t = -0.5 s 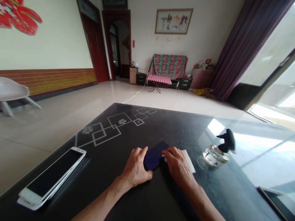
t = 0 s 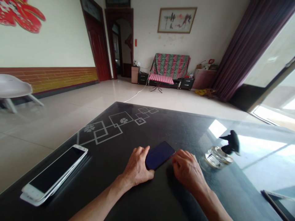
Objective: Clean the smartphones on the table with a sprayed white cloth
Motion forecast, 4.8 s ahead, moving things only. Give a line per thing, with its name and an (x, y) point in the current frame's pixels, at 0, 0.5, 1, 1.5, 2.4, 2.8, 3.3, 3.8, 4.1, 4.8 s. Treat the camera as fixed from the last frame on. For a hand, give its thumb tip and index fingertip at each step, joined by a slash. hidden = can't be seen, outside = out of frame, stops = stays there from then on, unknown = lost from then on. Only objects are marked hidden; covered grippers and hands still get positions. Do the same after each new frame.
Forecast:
dark blue smartphone with red edge: (159, 156) (159, 155) (158, 155) (158, 155) (159, 157) (156, 179) (186, 183) (261, 208) outside outside
white cloth: (184, 161) (182, 162) (183, 161) (187, 166) (199, 170) stops
left hand: (150, 170)/(151, 146) (150, 169)/(151, 146) (150, 169)/(151, 146) (149, 169)/(151, 146) (151, 170)/(148, 146) (148, 194)/(140, 163) (180, 209)/(166, 173) (247, 216)/(240, 202) outside outside
right hand: (175, 159)/(173, 165) (167, 160)/(161, 162) (168, 161)/(163, 163) (165, 161)/(163, 163) (171, 164)/(168, 160) (161, 188)/(157, 179) (199, 205)/(188, 179) outside/(261, 202) outside/(291, 215) outside

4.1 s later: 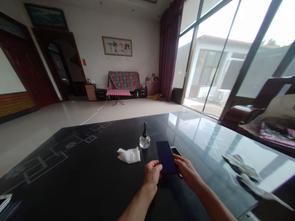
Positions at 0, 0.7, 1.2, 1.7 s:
dark blue smartphone with red edge: (166, 158) (178, 161) stops
left hand: (163, 166)/(164, 163) (178, 167)/(179, 168) (178, 169)/(179, 167) (177, 171)/(180, 168)
right hand: (173, 160)/(167, 155) (187, 158)/(181, 156) (186, 158)/(181, 159) (187, 160)/(183, 160)

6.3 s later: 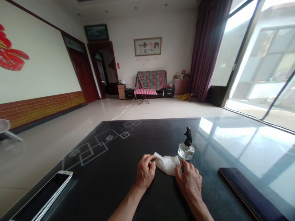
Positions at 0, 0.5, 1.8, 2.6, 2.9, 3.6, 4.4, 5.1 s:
white cloth: (167, 164) (166, 162) (161, 167) (164, 164) (162, 162) (155, 158) (151, 153) (144, 149)
clear spray bottle with black trigger: (187, 147) (187, 147) (187, 147) (187, 147) (187, 147) (186, 148) (183, 159) (174, 178)
left hand: (153, 162)/(157, 157) (156, 164)/(156, 157) (157, 158)/(157, 151) (160, 160)/(163, 157) (158, 158)/(160, 157) (150, 154)/(151, 154) (146, 152)/(147, 150) (141, 148)/(141, 144)
right hand: (179, 165)/(181, 161) (177, 163)/(178, 156) (167, 163)/(168, 154) (167, 162)/(169, 152) (170, 161)/(171, 153) (182, 141)/(188, 129) (174, 147)/(172, 140) (161, 162)/(156, 159)

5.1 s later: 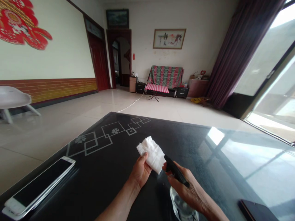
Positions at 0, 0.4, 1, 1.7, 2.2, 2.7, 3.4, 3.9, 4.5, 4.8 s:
white cloth: (152, 154) (148, 151) (150, 153) (158, 162) (165, 181) (160, 181) stops
clear spray bottle with black trigger: (183, 196) (183, 198) (199, 173) (203, 169) stops
white smartphone: (41, 184) (41, 184) (41, 184) (41, 184) (41, 184) (41, 184) (46, 178) (81, 178) (128, 193) (135, 197)
left hand: (147, 152)/(148, 147) (143, 149)/(144, 145) (146, 151)/(147, 147) (154, 157)/(154, 155) (165, 172)/(166, 168) (121, 171)/(124, 160) (44, 193)/(40, 174) (81, 191)/(79, 168) (131, 202)/(125, 175) (141, 206)/(134, 178)
right hand: (171, 176)/(165, 170) (170, 180)/(164, 174) (194, 156)/(193, 150) (203, 166)/(220, 156) (168, 173)/(173, 165) (160, 170)/(168, 155) (76, 166)/(74, 156) (110, 165)/(108, 155) (167, 178)/(164, 167) (173, 175)/(175, 167)

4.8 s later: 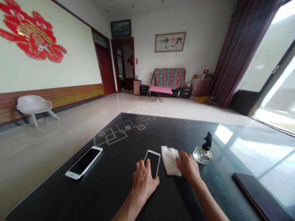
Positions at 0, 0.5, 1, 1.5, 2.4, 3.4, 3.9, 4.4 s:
white cloth: (171, 161) (170, 160) (162, 155) (161, 158) (152, 163) (153, 158) (153, 153) (153, 144)
white smartphone: (152, 165) (152, 163) (150, 170) (150, 170) (150, 170) (150, 159) (154, 145) (151, 144)
left hand: (155, 177)/(148, 159) (156, 178)/(148, 158) (158, 154)/(156, 140) (155, 155)/(158, 154) (147, 162)/(149, 160) (156, 174)/(148, 152) (153, 166)/(148, 147) (153, 170)/(146, 147)
right hand: (178, 157)/(180, 152) (174, 159)/(174, 151) (165, 151)/(165, 145) (164, 156)/(162, 150) (155, 162)/(156, 151) (153, 161)/(152, 156) (155, 161)/(150, 155) (155, 149)/(153, 149)

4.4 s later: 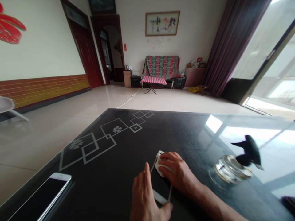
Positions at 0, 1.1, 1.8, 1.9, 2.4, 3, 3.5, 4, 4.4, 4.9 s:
white cloth: (159, 163) (158, 156) (158, 158) (155, 167) (159, 154) (153, 171) (163, 151) (152, 174) (161, 151) (154, 171)
white smartphone: (161, 180) (164, 174) (165, 169) (169, 165) (167, 167) (166, 165) (163, 165) (165, 165) (163, 166) (166, 164)
left hand: (160, 201)/(145, 163) (155, 194)/(142, 162) (154, 190)/(143, 156) (154, 188)/(143, 155) (155, 188)/(144, 155) (156, 184)/(144, 155) (156, 189)/(144, 155) (155, 183)/(145, 154) (157, 189)/(144, 154) (156, 184)/(144, 154)
right hand: (161, 166)/(156, 166) (159, 157)/(155, 157) (158, 161)/(154, 163) (155, 172)/(152, 172) (159, 155)/(156, 155) (156, 177)/(152, 178) (163, 151)/(160, 151) (154, 179)/(149, 180) (162, 151)/(158, 153) (158, 177)/(153, 177)

